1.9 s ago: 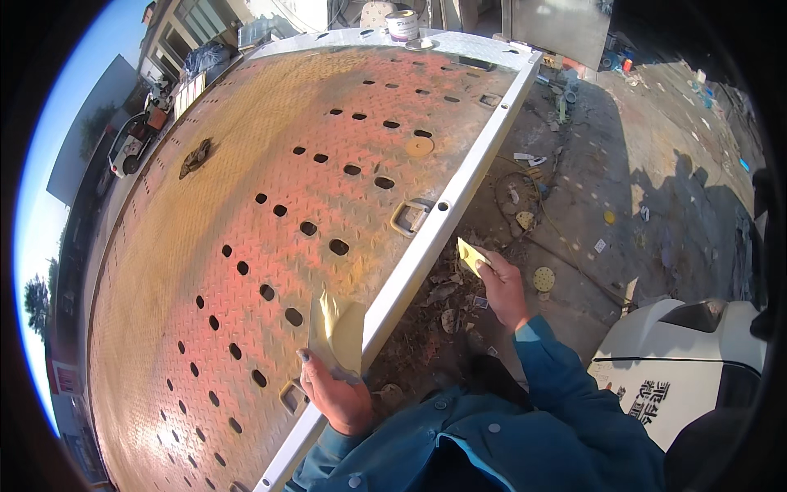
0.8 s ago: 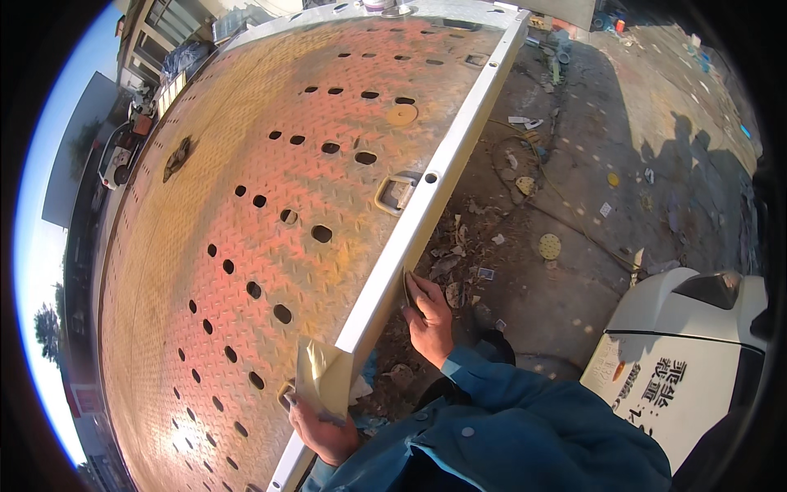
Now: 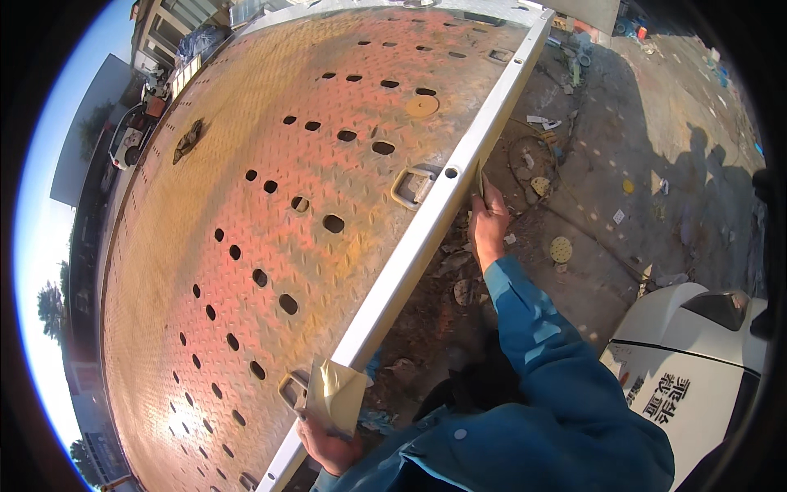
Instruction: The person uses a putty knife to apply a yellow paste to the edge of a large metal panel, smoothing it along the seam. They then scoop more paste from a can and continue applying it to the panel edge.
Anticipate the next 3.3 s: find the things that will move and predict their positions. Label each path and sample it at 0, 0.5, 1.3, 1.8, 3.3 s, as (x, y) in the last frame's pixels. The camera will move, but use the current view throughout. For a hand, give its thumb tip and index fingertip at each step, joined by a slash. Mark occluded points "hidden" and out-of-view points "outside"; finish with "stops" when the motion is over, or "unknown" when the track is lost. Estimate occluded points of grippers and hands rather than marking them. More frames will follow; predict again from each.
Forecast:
wide scraper loaded with yellow paste: (336, 395) (364, 374) (343, 389) (340, 393) (337, 394)
small flat putty knife: (481, 182) (430, 307) (506, 148) (454, 224) (430, 253)
left hand: (289, 412)/(310, 398) (326, 390)/(338, 376) (297, 403)/(320, 374) (294, 406)/(315, 376) (296, 404)/(313, 378)
right hand: (474, 194)/(479, 172) (435, 319)/(428, 296) (506, 156)/(507, 150) (449, 241)/(450, 214) (425, 269)/(427, 246)

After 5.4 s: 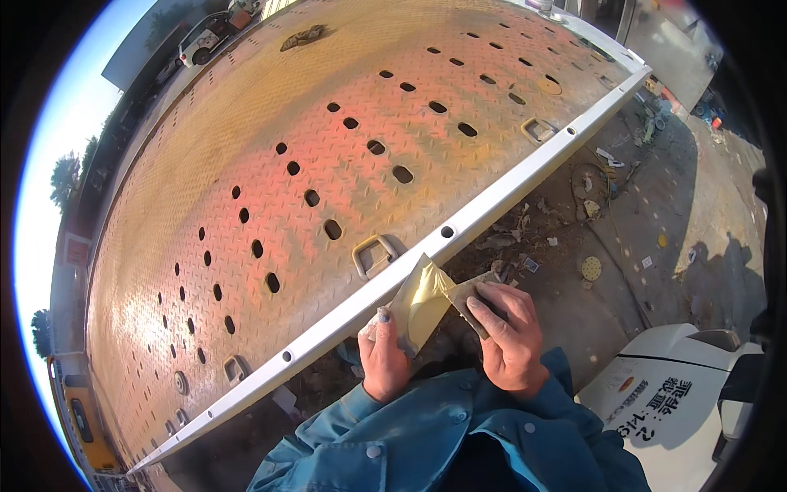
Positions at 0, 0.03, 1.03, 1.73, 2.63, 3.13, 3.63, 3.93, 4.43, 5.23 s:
wide scraper loaded with yellow paste: (418, 306) (416, 307) (318, 341) (307, 357) (307, 364) (297, 368) (271, 386) (277, 392) (281, 393) (248, 390)
small flat putty knife: (473, 300) (464, 300) (473, 245) (393, 324) (388, 306) (466, 265) (358, 339) (334, 379) (315, 415) (401, 311)
left hand: (373, 312)/(397, 302) (371, 313)/(396, 304) (277, 353)/(291, 339) (264, 355)/(288, 350) (263, 362)/(286, 356) (255, 367)/(275, 360) (234, 383)/(252, 374) (242, 389)/(260, 380) (250, 390)/(266, 382) (217, 398)/(236, 386)
right hand: (486, 317)/(473, 296) (476, 322)/(460, 303) (466, 254)/(474, 234) (399, 331)/(399, 313) (383, 320)/(391, 295) (459, 274)/(462, 257) (354, 348)/(359, 328) (335, 389)/(334, 371) (324, 429)/(314, 416) (399, 322)/(400, 305)

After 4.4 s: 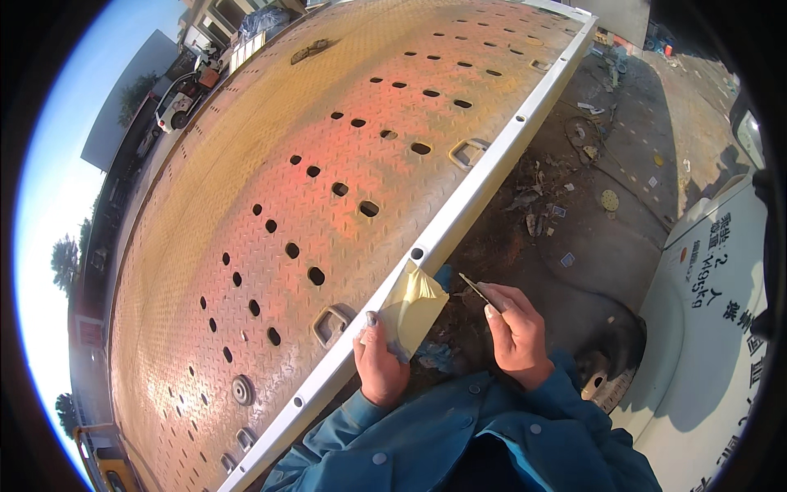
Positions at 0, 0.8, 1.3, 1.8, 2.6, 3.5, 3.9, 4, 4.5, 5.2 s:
wide scraper loaded with yellow paste: (412, 309) (366, 320) (342, 349) (316, 379) (367, 344) (353, 375) (320, 409) (311, 420) (312, 432) (313, 436)
small flat putty knife: (477, 292) (503, 200) (472, 227) (396, 327) (481, 269) (499, 187) (432, 284) (410, 313) (358, 403) (471, 255)
left hand: (370, 318)/(388, 305) (325, 338)/(347, 322) (300, 368)/(318, 354) (295, 394)/(288, 379) (325, 349)/(351, 329) (309, 376)/(334, 356) (277, 409)/(306, 390) (268, 419)/(298, 400) (276, 430)/(293, 417) (275, 438)/(296, 421)
right hand: (489, 311)/(478, 288) (505, 211)/(500, 197) (467, 241)/(472, 218) (396, 341)/(396, 317) (486, 279)/(480, 264) (494, 201)/(497, 179) (427, 296)/(431, 273) (405, 325)/(407, 303) (362, 412)/(357, 394) (471, 262)/(469, 252)

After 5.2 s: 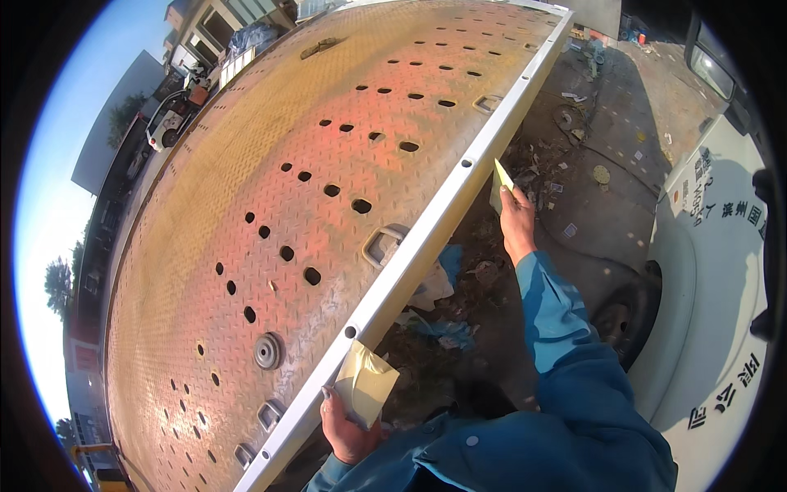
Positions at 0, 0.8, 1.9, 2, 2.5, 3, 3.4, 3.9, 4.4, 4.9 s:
wide scraper loaded with yellow paste: (365, 384) (382, 372) (342, 378) (340, 385) (317, 413) (304, 426) (338, 423) (319, 424) (307, 439) (295, 463)
small flat putty knife: (502, 183) (427, 316) (450, 299) (459, 264) (430, 278) (356, 380) (358, 418) (470, 224) (392, 328) (322, 428)
left hand: (318, 390)/(341, 369) (339, 380)/(359, 362) (315, 405)/(319, 386) (314, 413)/(306, 398) (279, 437)/(297, 421) (297, 441)/(274, 431) (301, 424)/(323, 414) (278, 431)/(302, 411) (267, 445)/(287, 425) (260, 462)/(278, 450)
right hand: (504, 188)/(499, 183) (433, 325)/(424, 306) (459, 311)/(449, 297) (463, 276)/(455, 262) (427, 288)/(427, 266) (365, 391)/(357, 371) (368, 430)/(354, 410) (465, 238)/(465, 225) (388, 337)/(390, 316) (332, 438)/(325, 422)

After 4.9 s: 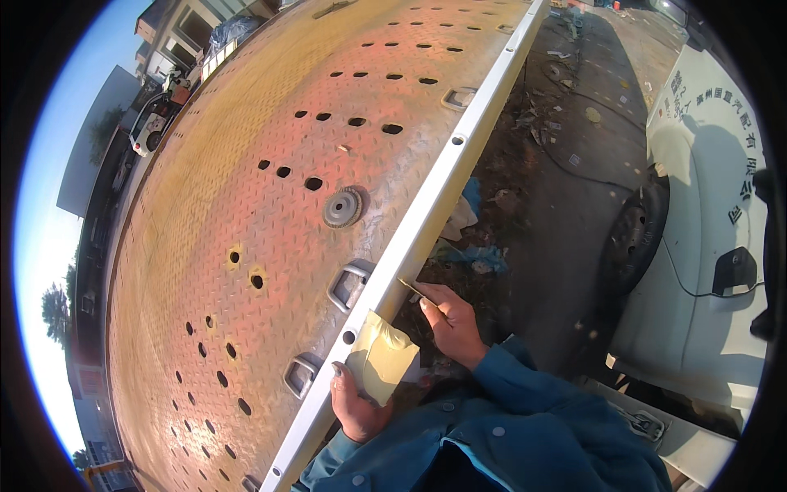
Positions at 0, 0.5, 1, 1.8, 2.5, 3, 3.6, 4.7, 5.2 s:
wide scraper loaded with yellow paste: (381, 357) (387, 338) (357, 325) (334, 383) (370, 391) (345, 387) (341, 411) (335, 437) (298, 435)
small flat putty knife: (416, 292) (433, 324) (434, 329) (446, 222) (402, 379) (491, 184) (438, 241) (364, 455) (372, 435)
left hand: (330, 369)/(354, 347) (343, 357)/(364, 336) (342, 357)/(333, 341) (295, 411)/(308, 392) (335, 405)/(345, 388) (300, 405)/(323, 377) (294, 426)/(317, 397) (305, 460)/(312, 435) (296, 458)/(277, 445)
right hand: (428, 303)/(421, 279) (454, 330)/(440, 313) (458, 334)/(434, 321) (441, 235)/(444, 210) (412, 396)/(395, 371) (491, 194)/(486, 188) (435, 256)/(434, 231) (380, 463)/(362, 452) (394, 440)/(373, 434)

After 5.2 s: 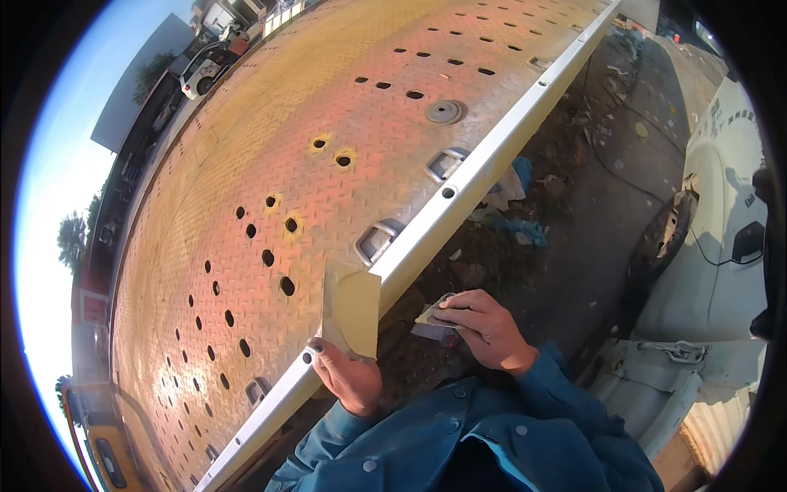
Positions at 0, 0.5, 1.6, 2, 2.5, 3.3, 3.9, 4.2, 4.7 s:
wide scraper loaded with yellow paste: (350, 311) (333, 342) (324, 390) (317, 368) (323, 383) (303, 404) (316, 382) (317, 394) (305, 410)
small flat putty knife: (439, 314) (502, 188) (377, 358) (386, 338) (499, 181) (329, 378) (433, 303) (501, 200) (384, 327)
left hand: (340, 339)/(319, 324) (307, 370)/(293, 358) (309, 400)/(292, 385) (276, 374)/(302, 356) (275, 387)/(302, 370) (262, 402)/(283, 387) (274, 385)/(299, 369) (272, 394)/(299, 379) (262, 406)/(284, 394)
right hand: (460, 325)/(443, 309) (495, 197)/(494, 183) (374, 370)/(370, 350) (402, 346)/(393, 328) (494, 194)/(496, 181) (338, 389)/(334, 371) (436, 308)/(432, 297) (499, 206)/(500, 195) (380, 338)/(379, 323)

